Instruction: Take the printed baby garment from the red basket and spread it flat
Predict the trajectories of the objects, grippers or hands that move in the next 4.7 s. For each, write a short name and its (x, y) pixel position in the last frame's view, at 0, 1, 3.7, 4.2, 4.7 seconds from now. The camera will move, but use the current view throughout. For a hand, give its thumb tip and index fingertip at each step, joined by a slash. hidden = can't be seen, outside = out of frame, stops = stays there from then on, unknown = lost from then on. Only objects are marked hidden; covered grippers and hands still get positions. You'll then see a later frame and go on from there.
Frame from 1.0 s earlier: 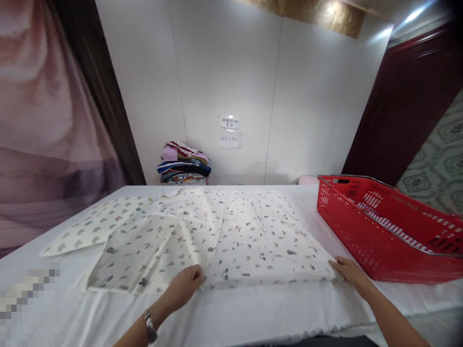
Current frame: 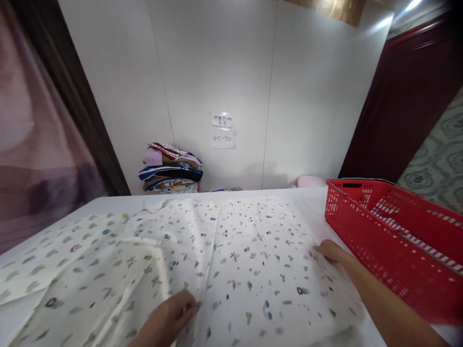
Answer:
white printed baby garment: (206, 268) (222, 241) (196, 264) (230, 287) (224, 302)
left hand: (193, 308)/(190, 315) (218, 200)/(218, 201) unknown

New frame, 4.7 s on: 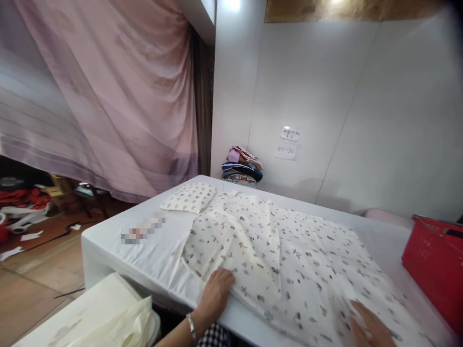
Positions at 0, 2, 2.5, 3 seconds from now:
white printed baby garment: (279, 262) (272, 258) (279, 258) (289, 257)
left hand: (229, 284)/(235, 286) (172, 241)/(165, 244) unknown

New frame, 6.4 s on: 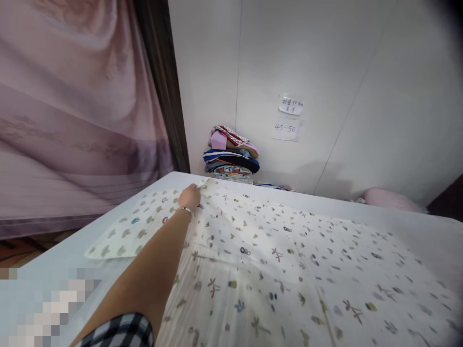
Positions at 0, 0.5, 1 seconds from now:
left hand: (198, 189)/(198, 189) (203, 202)/(200, 201) (188, 220)/(191, 219)

